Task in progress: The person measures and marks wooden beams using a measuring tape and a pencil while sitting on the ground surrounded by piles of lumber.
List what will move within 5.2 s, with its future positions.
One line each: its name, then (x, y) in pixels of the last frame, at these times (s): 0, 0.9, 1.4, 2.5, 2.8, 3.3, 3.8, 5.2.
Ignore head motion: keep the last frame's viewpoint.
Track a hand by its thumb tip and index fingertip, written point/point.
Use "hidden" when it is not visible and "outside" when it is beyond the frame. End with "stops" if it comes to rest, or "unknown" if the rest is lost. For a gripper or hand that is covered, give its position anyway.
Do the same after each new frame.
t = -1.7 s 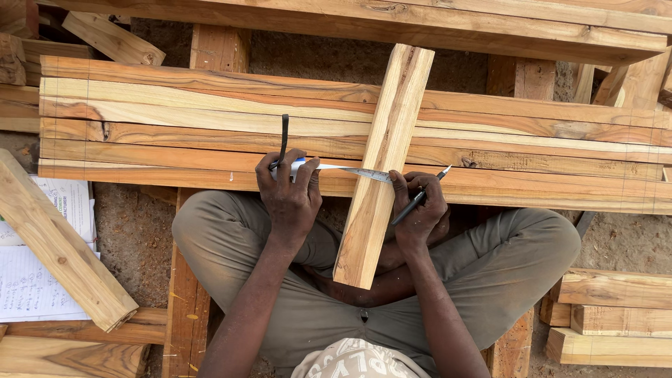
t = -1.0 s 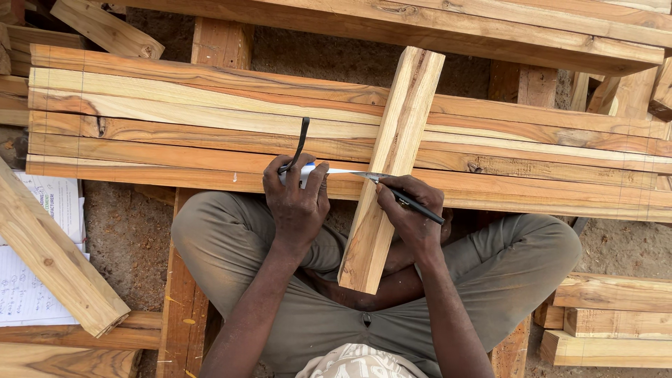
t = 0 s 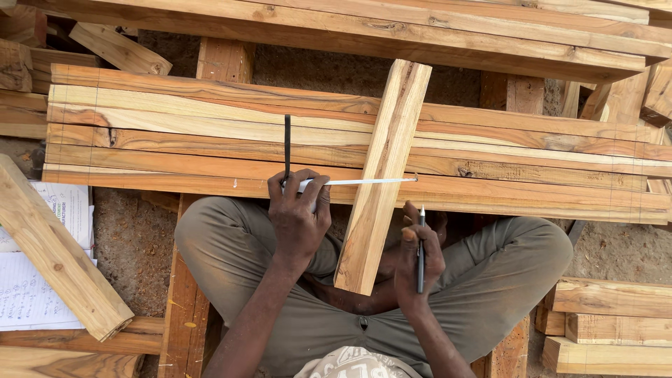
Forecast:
blue and white tape measure: (304, 186) (313, 204) (323, 195) (337, 210) (337, 211) (329, 213) stops
black pen: (421, 250) (415, 232) (396, 218) (393, 259) (406, 248) (401, 238) (403, 231) (403, 225)
short pale wooden beam with a dark streak: (383, 176) (377, 156) (374, 145) (372, 135) stops
left hand: (326, 187)/(327, 178) (324, 198)/(322, 192) (345, 193)/(334, 178) (350, 208)/(346, 198) (349, 209)/(344, 202) (344, 216)/(340, 206) (345, 216)/(341, 207) (343, 220)/(341, 201)
right hand: (400, 230)/(407, 226) (401, 210)/(405, 198) (378, 203)/(390, 185) (362, 262)/(388, 247) (366, 250)/(393, 233) (382, 211)/(393, 216) (384, 206)/(394, 208) (376, 213)/(377, 207)

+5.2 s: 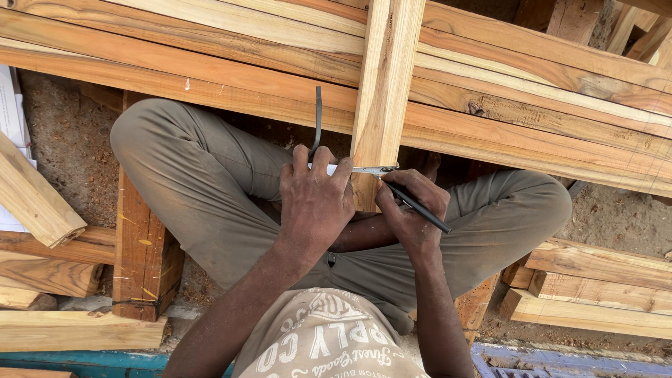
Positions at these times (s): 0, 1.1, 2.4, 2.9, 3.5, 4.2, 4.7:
blue and white tape measure: (328, 171) (343, 231) (457, 185) (463, 182) (466, 177) (465, 207) (344, 232)
black pen: (416, 206) (434, 223) (473, 171) (467, 166) (467, 155) (475, 195) (379, 248)
left hand: (344, 187)/(344, 164) (352, 203)/(357, 208) (372, 173)/(364, 155) (372, 167)/(367, 155) (374, 159)/(363, 166) (376, 173)/(365, 172) (352, 233)/(363, 197)
right hand: (384, 185)/(386, 178) (407, 211)/(405, 189) (435, 169)/(418, 150) (442, 173)/(428, 152) (447, 167)/(428, 153) (447, 196)/(442, 170) (359, 216)/(369, 206)

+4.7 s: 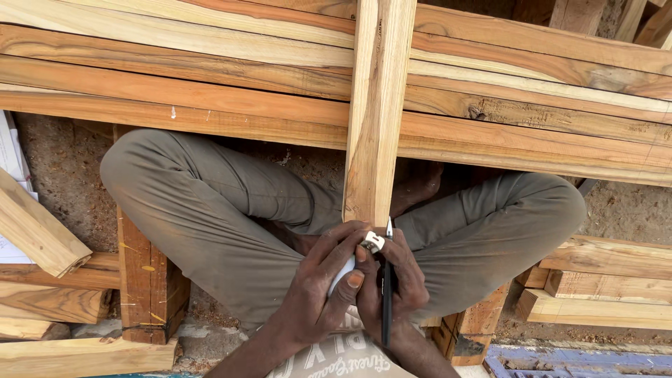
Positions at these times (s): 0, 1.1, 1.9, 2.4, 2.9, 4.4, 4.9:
blue and white tape measure: (346, 270) (314, 196) (316, 194) (314, 191) (312, 190) (356, 299) (418, 227)
black pen: (386, 283) (375, 245) (403, 258) (398, 230) (395, 229) (382, 315) (428, 232)
left hand: (354, 277)/(366, 229) (332, 202)/(323, 193) (332, 199)/(324, 192) (332, 200)/(323, 192) (331, 199)/(322, 195) (356, 294)/(356, 281) (345, 218)/(339, 209)
right hand: (363, 249)/(373, 237) (366, 214)/(377, 201) (373, 231)/(401, 198) (364, 206)/(366, 198) (361, 205)/(364, 199) (355, 303)/(353, 270) (403, 221)/(407, 214)

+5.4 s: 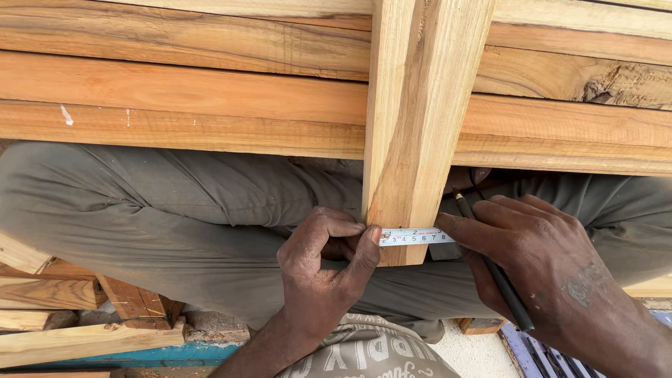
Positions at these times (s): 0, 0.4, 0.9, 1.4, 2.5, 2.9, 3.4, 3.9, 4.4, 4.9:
blue and white tape measure: (425, 237) (423, 236) (428, 235) (428, 234) (448, 257) (485, 274) outside (301, 229) (316, 218) (311, 219)
black pen: (497, 268) (492, 266) (492, 262) (490, 254) (479, 226) (463, 225) (460, 375) (437, 265) (416, 258) (419, 264)
left hand: (376, 233)/(360, 234) (378, 233)/(362, 235) (380, 235)/(365, 238) (377, 233)/(362, 238) (373, 255)/(349, 256) (361, 269)/(338, 261) outside/(357, 342) (329, 237)/(322, 219) (339, 221)/(328, 205) (337, 224)/(327, 212)
right hand: (478, 260)/(447, 224) (482, 265)/(447, 222) (465, 260)/(444, 219) (464, 254)/(442, 219) (444, 246)/(430, 222) (437, 251)/(424, 226) (394, 338)/(415, 324) (412, 225)/(420, 217) (397, 220)/(401, 214) (403, 234)/(398, 216)

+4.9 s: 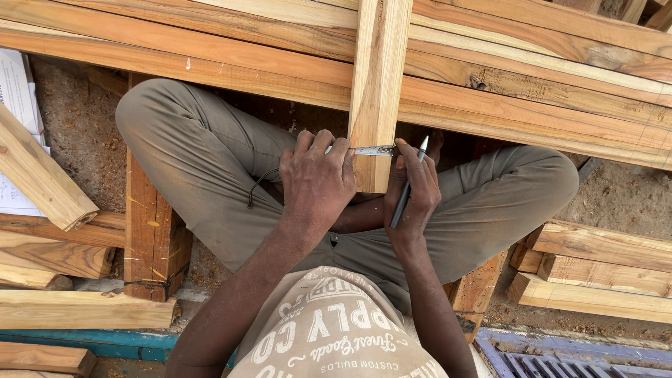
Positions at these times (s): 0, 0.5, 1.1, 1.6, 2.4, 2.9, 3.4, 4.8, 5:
blue and white tape measure: (331, 152) (330, 153) (330, 153) (331, 155) (330, 155) (329, 154) (330, 154) (335, 161) (355, 222)
black pen: (408, 184) (413, 184) (413, 180) (413, 181) (411, 186) (409, 185) (410, 184) (432, 187) (432, 213)
left hand: (350, 156)/(342, 150) (349, 156)/(343, 151) (348, 161)/(342, 152) (346, 162)/(342, 155) (345, 163)/(340, 155) (348, 160)/(341, 153) (348, 160)/(342, 153) (351, 164)/(345, 161) (356, 191)/(356, 199)
right hand: (398, 160)/(396, 147) (383, 163)/(383, 153) (381, 161)/(382, 157) (381, 162)/(382, 157) (384, 167)/(382, 156) (382, 167)/(381, 158) (382, 168)/(379, 159) (397, 165)/(410, 155) (410, 202)/(410, 179)

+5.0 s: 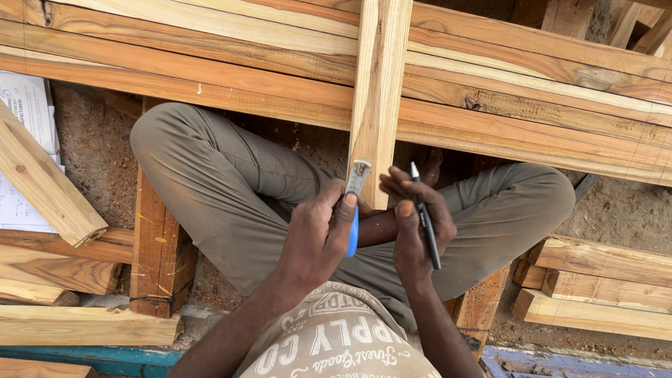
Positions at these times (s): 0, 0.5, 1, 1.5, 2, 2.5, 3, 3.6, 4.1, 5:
blue and white tape measure: (350, 226) (417, 248) (443, 186) (446, 185) (448, 184) (449, 180) (450, 182) (413, 242) (326, 274) (326, 234)
black pen: (425, 217) (440, 241) (458, 175) (458, 177) (462, 177) (464, 171) (464, 172) (437, 235) (365, 262) (404, 188)
left hand: (351, 196)/(351, 203) (361, 206)/(366, 207) (362, 154)/(358, 148) (361, 159)/(358, 152) (362, 159)/(358, 152) (363, 159)/(359, 150) (366, 159)/(360, 153) (334, 216)/(311, 175) (317, 234)/(336, 222) (341, 195)/(347, 186)
right hand: (403, 206)/(404, 184) (396, 218)/(397, 216) (423, 172)/(407, 155) (431, 179)/(408, 157) (438, 181)/(426, 156) (440, 180)/(424, 157) (440, 181)/(425, 158) (404, 222)/(391, 193) (330, 232)/(339, 193) (372, 169)/(372, 164)

